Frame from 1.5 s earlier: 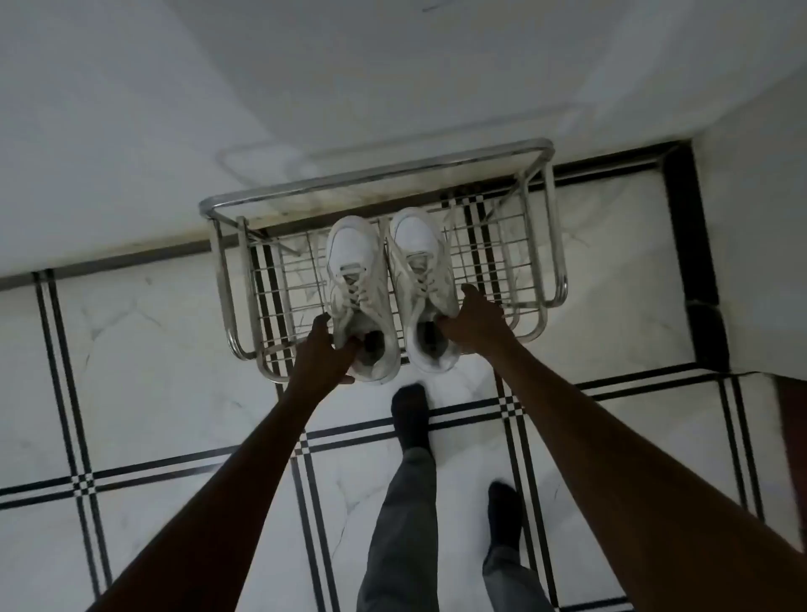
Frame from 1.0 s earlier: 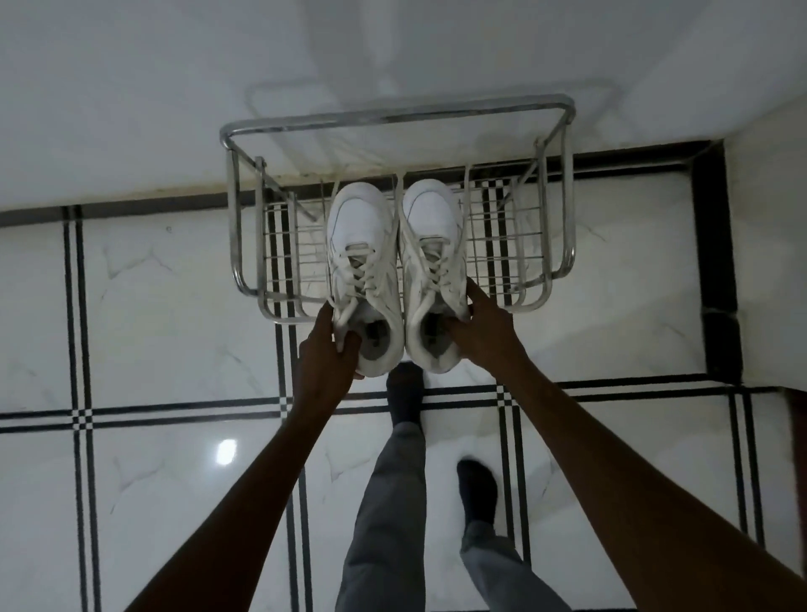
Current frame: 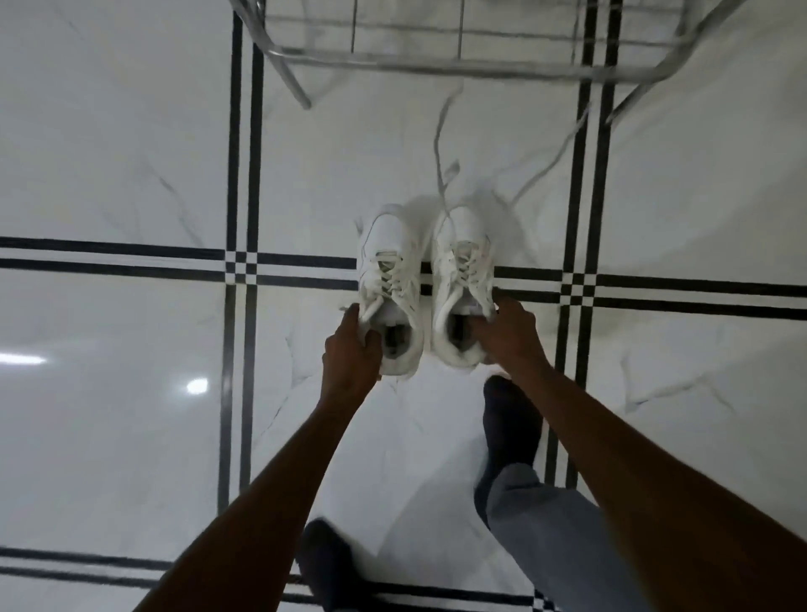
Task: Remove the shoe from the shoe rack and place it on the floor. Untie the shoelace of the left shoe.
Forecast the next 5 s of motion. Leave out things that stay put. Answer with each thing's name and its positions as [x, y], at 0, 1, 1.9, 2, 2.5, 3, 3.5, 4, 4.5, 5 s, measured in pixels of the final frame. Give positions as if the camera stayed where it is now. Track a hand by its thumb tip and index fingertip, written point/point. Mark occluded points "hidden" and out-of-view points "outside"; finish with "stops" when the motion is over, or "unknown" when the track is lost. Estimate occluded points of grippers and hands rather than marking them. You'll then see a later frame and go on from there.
white sneaker: [390, 290] [380, 287] [372, 285] [370, 280] [368, 283] [369, 282] [371, 286] [362, 309] [365, 299] [367, 293]
white sneaker: [462, 286] [475, 273] stops
left hand: [368, 331]/[366, 311] [364, 288]/[360, 287] [342, 264]/[338, 272] [341, 256]/[336, 270] [341, 254]/[348, 261] [357, 264]/[358, 266] [354, 261]/[353, 261] [337, 231]/[353, 233] [331, 232]/[358, 237] [312, 245]/[308, 247]
right hand: [475, 315]/[483, 301] [389, 279]/[390, 280] [394, 253]/[401, 256] [391, 250]/[398, 255] [388, 253]/[396, 257] [385, 254]/[392, 257] [380, 248]/[388, 258] [333, 282]/[333, 289] [371, 250]/[363, 246] [381, 236]/[389, 239]

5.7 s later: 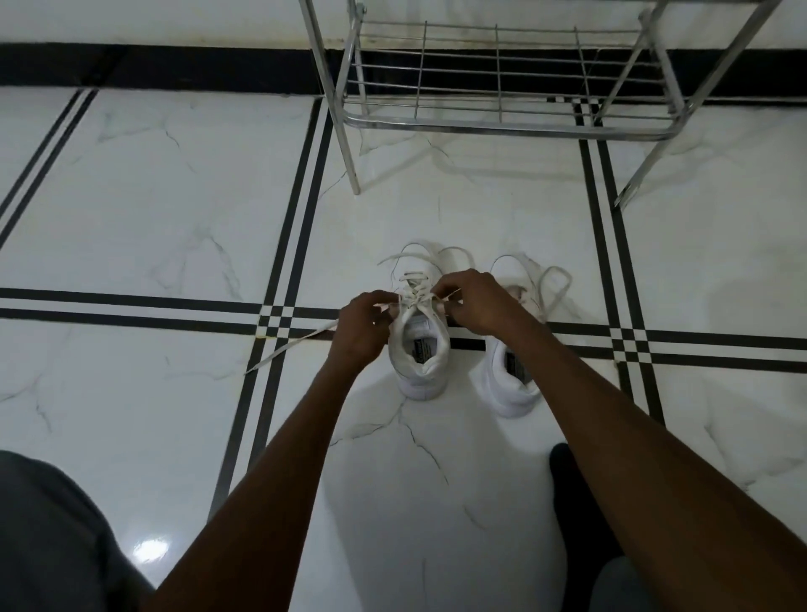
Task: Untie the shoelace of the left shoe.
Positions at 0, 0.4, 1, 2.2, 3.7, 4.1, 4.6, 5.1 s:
left hand: [393, 317]/[397, 304] [384, 316]/[392, 314] [375, 319]/[385, 299] [374, 327]/[386, 318] [391, 276]/[403, 267] [395, 284]/[409, 270] [403, 282]/[387, 268] [401, 281]/[384, 273]
right hand: [439, 307]/[435, 299] [439, 291]/[442, 298] [451, 305]/[444, 297] [448, 308]/[439, 310] [436, 282]/[428, 256] [416, 283]/[414, 281] [408, 268]/[404, 275] [421, 286]/[416, 283]

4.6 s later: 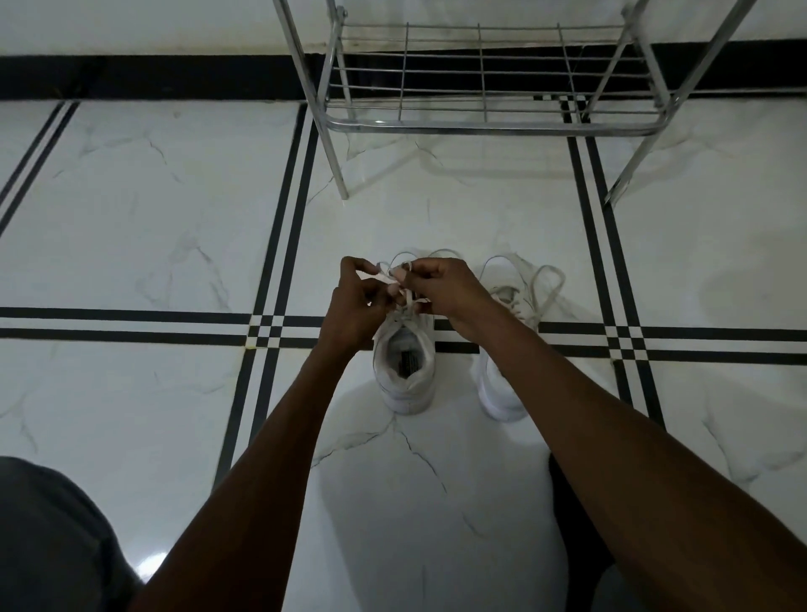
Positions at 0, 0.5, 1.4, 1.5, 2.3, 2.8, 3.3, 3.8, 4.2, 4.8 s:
left hand: [393, 288]/[376, 274] [391, 286]/[373, 279] [352, 320]/[354, 318] [352, 319]/[355, 318] [344, 320]/[347, 318] [382, 320]/[387, 302] [384, 312]/[377, 315] [371, 319]/[374, 325] [337, 331]/[354, 334] [371, 304]/[382, 318]
right hand: [396, 273]/[393, 280] [411, 290]/[406, 287] [467, 305]/[478, 297] [468, 306]/[478, 300] [467, 307]/[474, 301] [416, 324]/[422, 307] [428, 298]/[422, 303] [435, 315]/[451, 326] [458, 309]/[451, 317] [421, 315]/[428, 316]

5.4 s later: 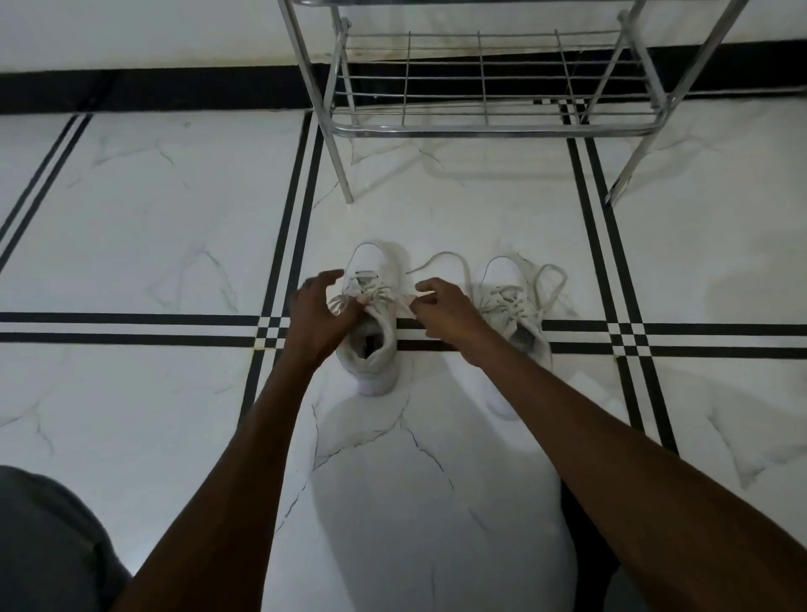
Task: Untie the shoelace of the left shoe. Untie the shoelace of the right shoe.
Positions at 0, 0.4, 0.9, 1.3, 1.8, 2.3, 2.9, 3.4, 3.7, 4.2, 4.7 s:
white sneaker: [369, 319] [387, 313] stops
white sneaker: [513, 331] [519, 335] [499, 318] [487, 322] [487, 327] [490, 328] [490, 326] [486, 326] stops
left hand: [367, 294]/[345, 278] [495, 323]/[484, 317] [489, 324]/[484, 290] [476, 327]/[476, 298] [478, 289]/[473, 303] [461, 241]/[472, 259] [464, 252]/[472, 248] [395, 263]/[387, 263] [375, 289]/[368, 274] [454, 303]/[464, 298] [445, 314]/[460, 302]
right hand: [408, 300]/[412, 291] [516, 288]/[529, 296] [497, 323]/[518, 312] [481, 292]/[501, 312] [494, 283]/[491, 289] [452, 283]/[454, 293] [490, 266]/[493, 257] [517, 259]/[520, 272] [531, 287]/[542, 311] [504, 306]/[498, 307] [511, 306]/[507, 312]

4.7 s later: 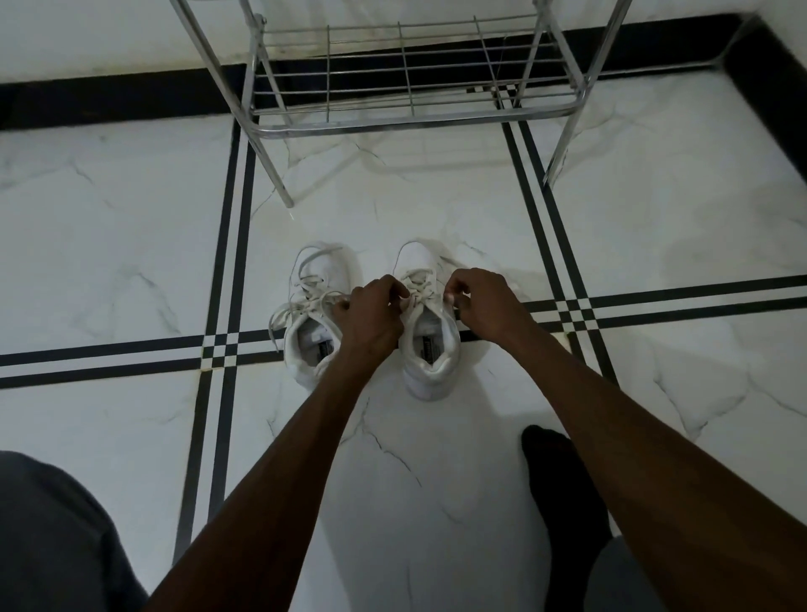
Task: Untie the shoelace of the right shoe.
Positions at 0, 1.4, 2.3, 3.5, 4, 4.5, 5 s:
left hand: [393, 312]/[407, 299] [384, 315]/[383, 305] [384, 335]/[382, 334] [395, 282]/[412, 264] [402, 296]/[406, 242] [405, 286]/[390, 248] [415, 280]/[405, 247]
right hand: [457, 297]/[454, 303] [461, 316]/[451, 306] [465, 312]/[460, 320] [430, 271]/[433, 267] [408, 265]/[415, 269] [426, 288]/[426, 278] [423, 272]/[433, 269]

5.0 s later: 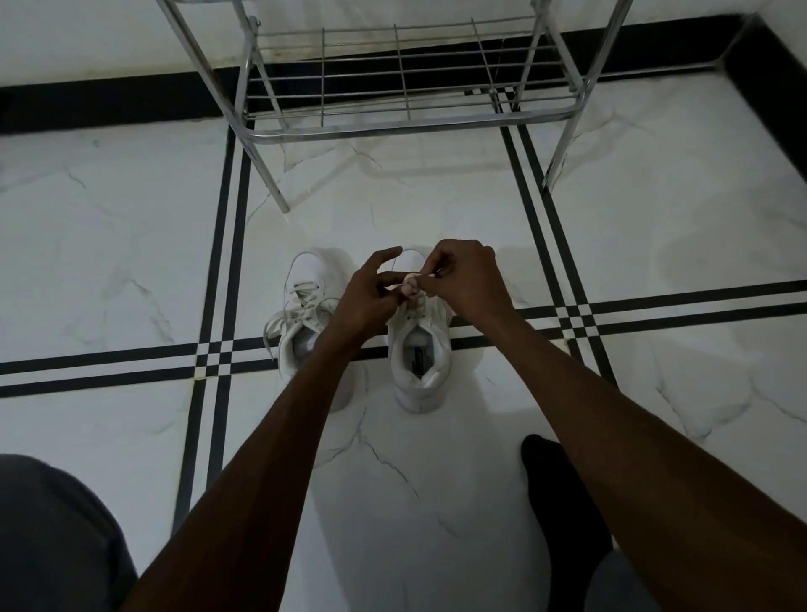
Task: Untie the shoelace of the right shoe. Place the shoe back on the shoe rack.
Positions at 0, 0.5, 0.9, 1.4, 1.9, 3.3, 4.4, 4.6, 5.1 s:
white sneaker: [308, 326] [308, 326] [308, 326] [308, 326] [308, 326] [332, 326] [334, 134] [327, 51] outside
white sneaker: [417, 332] [418, 330] [420, 327] [422, 327] [420, 329] [393, 321] [433, 156] [446, 87] outside
left hand: [411, 287]/[401, 253] [400, 283]/[409, 274] [370, 315]/[374, 314] [357, 327]/[360, 331] [369, 328]/[370, 322] [327, 348]/[311, 328] [333, 179]/[299, 139] [324, 102]/[279, 78] outside
right hand: [419, 280]/[429, 277] [429, 291]/[445, 285] [476, 307]/[490, 309] [478, 314]/[495, 318] [447, 327]/[460, 325] [403, 337]/[409, 326] [452, 188]/[462, 148] [471, 112]/[478, 75] outside

